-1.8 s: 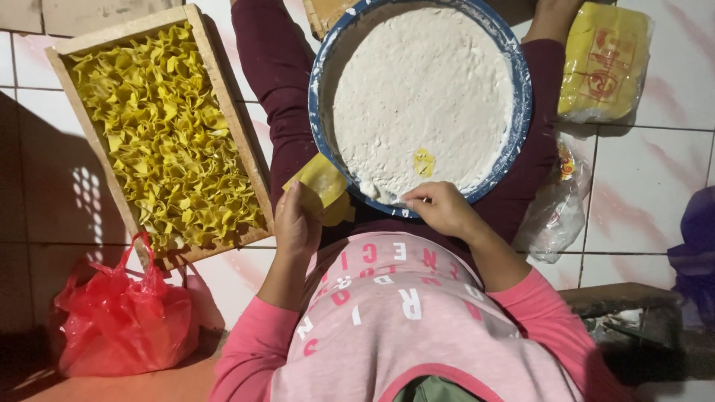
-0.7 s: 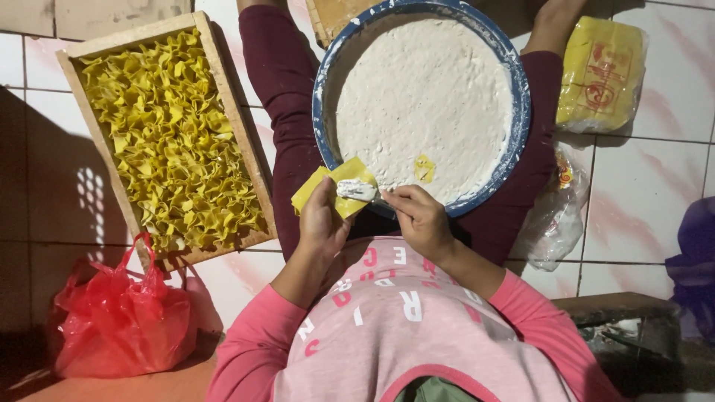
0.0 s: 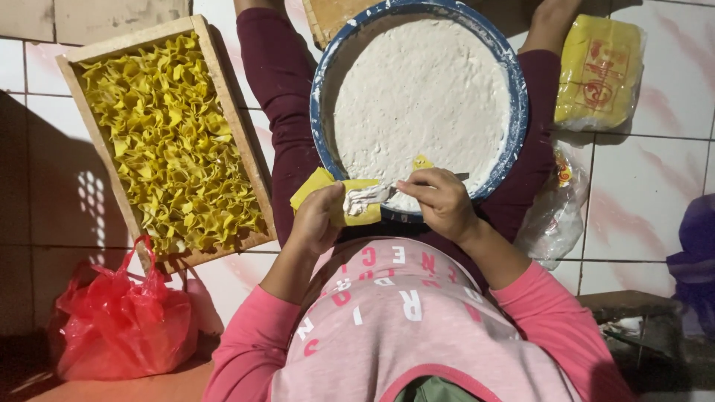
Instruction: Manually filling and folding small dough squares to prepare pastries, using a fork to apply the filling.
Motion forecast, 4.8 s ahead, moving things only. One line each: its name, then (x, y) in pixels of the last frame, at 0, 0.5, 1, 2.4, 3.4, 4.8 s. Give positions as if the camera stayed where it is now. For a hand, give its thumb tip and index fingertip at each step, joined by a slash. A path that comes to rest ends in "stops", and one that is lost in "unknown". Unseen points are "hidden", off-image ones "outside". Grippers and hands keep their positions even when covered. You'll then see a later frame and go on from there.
metal fork: (398, 185) (381, 194) (409, 185) (379, 194) (378, 200) (389, 214)
yellow dough square: (360, 201) (352, 186) (304, 177) (339, 179) (360, 202) (373, 209)
left hand: (340, 180)/(339, 189) (328, 172)/(344, 173) (273, 173)/(287, 168) (312, 169)/(322, 185) (347, 171)/(361, 178) (369, 205)/(372, 192)
right hand: (412, 185)/(398, 186) (400, 194)/(385, 193) (423, 190)/(416, 188) (391, 195)/(383, 192) (370, 202)/(375, 198) (375, 209)/(375, 213)

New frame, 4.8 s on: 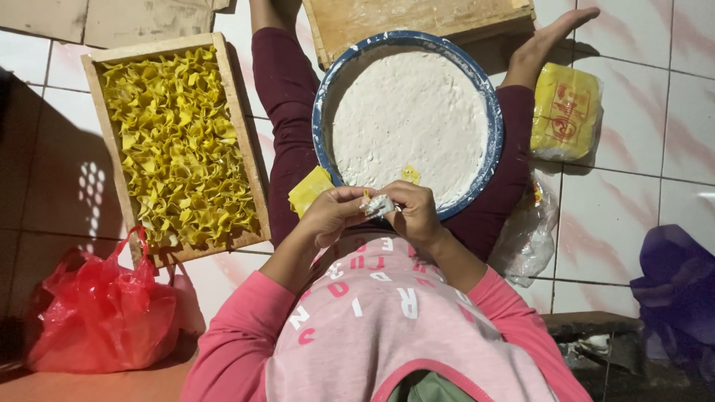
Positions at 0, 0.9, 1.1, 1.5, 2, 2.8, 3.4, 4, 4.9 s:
metal fork: (390, 207) (410, 175) (402, 179) (399, 185) (387, 196) (388, 188) (390, 190) (413, 203) (424, 209)
yellow dough square: (373, 204) (381, 195) (381, 194) (387, 192) (342, 200) (169, 249) (174, 236) hidden hidden
yellow dough square: (312, 190) (312, 190) (312, 190) (312, 190) (312, 190) (312, 190) (312, 190) (323, 193) (326, 192)
left hand: (369, 203)/(371, 193) (373, 196)/(372, 185) (376, 195)/(374, 182) (380, 204)/(386, 183) (343, 206)/(343, 194) (179, 249)/(176, 254) (184, 236)/(177, 238) (317, 219)/(319, 208) (308, 203)/(309, 203)
right hand: (377, 201)/(377, 205) (392, 188)/(389, 197) (379, 207)/(385, 193) (390, 188)/(390, 196) (383, 205)/(382, 199) (380, 201)/(380, 202) (385, 203)/(385, 198) (418, 209)/(415, 205) (433, 215)/(430, 217)

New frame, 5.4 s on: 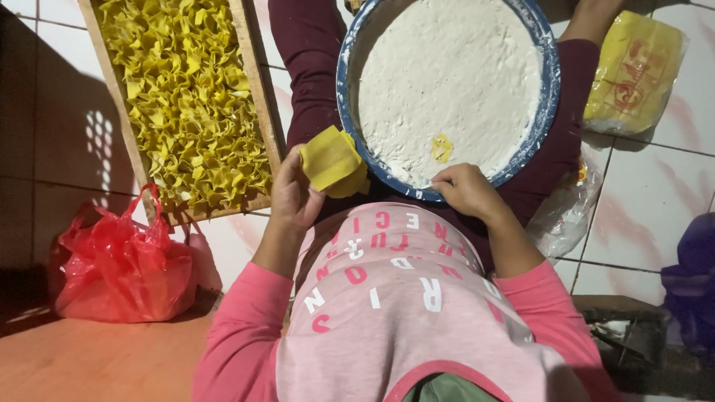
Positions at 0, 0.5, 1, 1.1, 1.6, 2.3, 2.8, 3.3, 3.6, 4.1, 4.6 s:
metal fork: (431, 185) (409, 167) (404, 170) (410, 169) (412, 167) (394, 172) (401, 171) (414, 173) (420, 181) (401, 179) (418, 165)
yellow dough square: (330, 157) (363, 155) (370, 162) (362, 159) (377, 172) (364, 156) (359, 153) (359, 154) (373, 157) (387, 175) (386, 174)
left hand: (295, 152)/(305, 150) (344, 146)/(348, 141) (341, 145)/(359, 144) (334, 145)/(350, 142) (354, 145)/(354, 162) (337, 144)/(350, 141) (329, 140)/(346, 140) (329, 139)/(349, 138) (341, 144)/(357, 146) (374, 147)/(391, 161) (371, 165)/(388, 157)
right hand: (437, 187)/(432, 187) (415, 176)/(411, 169) (412, 174)/(407, 168) (418, 175)/(414, 169) (424, 165)/(417, 165) (406, 174)/(397, 171) (410, 177)/(402, 173) (424, 178)/(417, 177) (409, 184)/(418, 170) (399, 172)/(403, 176) (407, 167)/(410, 164)

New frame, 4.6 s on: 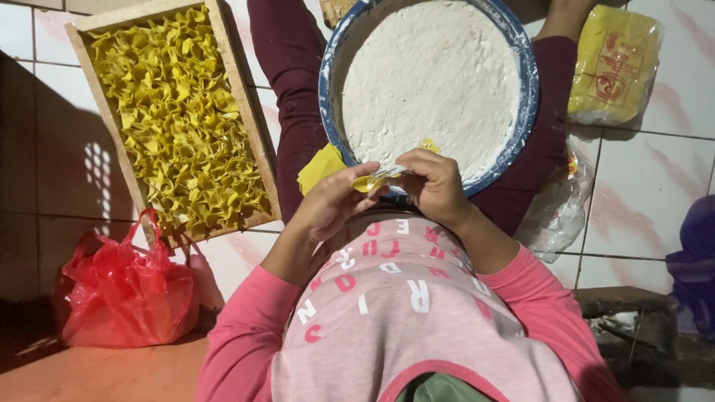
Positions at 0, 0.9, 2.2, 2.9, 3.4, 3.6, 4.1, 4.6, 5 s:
metal fork: (400, 171) (390, 196) (412, 161) (401, 178) (391, 182) (403, 165) (411, 170) (401, 172) (402, 171)
yellow dough square: (371, 182) (374, 190) (383, 184) (386, 179) (374, 185) (342, 183) (205, 215) (177, 240) (176, 232)
left hand: (356, 174)/(373, 165) (373, 190)/(375, 178) (375, 188)/(374, 177) (381, 193)/(385, 174) (372, 192)/(373, 168) (349, 186)/(347, 168) (216, 209)/(206, 209) (178, 241)/(174, 250) (185, 225)/(176, 233)
right hand: (390, 174)/(392, 171) (384, 190)/(377, 191) (398, 175)/(398, 185) (397, 180)/(389, 175) (386, 187)/(381, 183) (398, 179)/(396, 176) (395, 179)/(400, 187) stops

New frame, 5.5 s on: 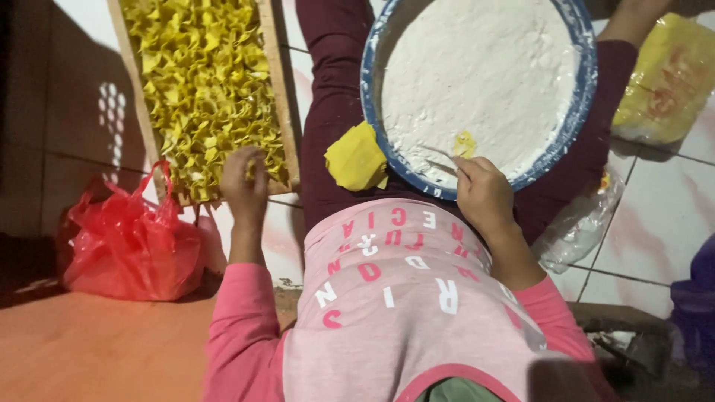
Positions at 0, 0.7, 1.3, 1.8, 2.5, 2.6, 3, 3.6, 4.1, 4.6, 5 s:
metal fork: (451, 161) (452, 179) (443, 182) (428, 166) (434, 172) (442, 170) (448, 167) (421, 170) (442, 170) (428, 181) (437, 184)
yellow dough square: (355, 155) (355, 155) (347, 158) (383, 155) (381, 152) (380, 148) (400, 177) (390, 150) (383, 147) (404, 162) (407, 174)
left hand: (260, 156)/(263, 152) (349, 177)/(349, 175) (324, 157)/(326, 151) (362, 139)/(361, 139) (356, 138)/(370, 137) (357, 134)/(369, 136) (383, 146)/(391, 155) (365, 133)/(386, 135) (353, 126)/(376, 128) (382, 139)/(404, 147) (394, 152)/(408, 167)
right hand: (460, 172)/(455, 161) (465, 189)/(457, 184) (451, 187)/(445, 183) (437, 177)/(429, 168) (445, 181)/(440, 174) (455, 177)/(449, 170) (465, 165)/(453, 165) (438, 174)/(425, 172) (436, 182)/(440, 169) (434, 174)/(428, 174) (435, 183)/(425, 169)

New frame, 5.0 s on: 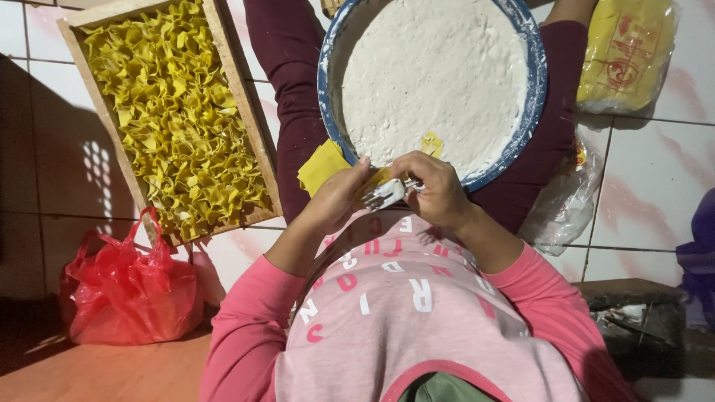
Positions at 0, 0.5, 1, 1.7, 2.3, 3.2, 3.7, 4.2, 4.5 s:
metal fork: (400, 188) (408, 169) (400, 192) (395, 186) (427, 161) (405, 169) (392, 173) (400, 165) (401, 165)
yellow dough square: (377, 182) (374, 179) (375, 184) (375, 186) (388, 181) (392, 178) (330, 177) (233, 219) (238, 213)
left hand: (362, 163)/(380, 176) (363, 181)/(379, 165) (379, 186)/(380, 174) (377, 186)/(380, 175) (377, 182)/(378, 171) (384, 189)/(388, 170) (327, 187)/(326, 173) (246, 219)/(240, 218) (253, 216)/(249, 217)
right hand: (395, 187)/(388, 175) (395, 175)/(399, 176) (386, 185)/(382, 186) (389, 184)/(384, 183) (407, 175)/(404, 180) (400, 170)/(398, 172) (383, 180)/(383, 175) (388, 176)/(387, 172) (390, 174)/(389, 172)

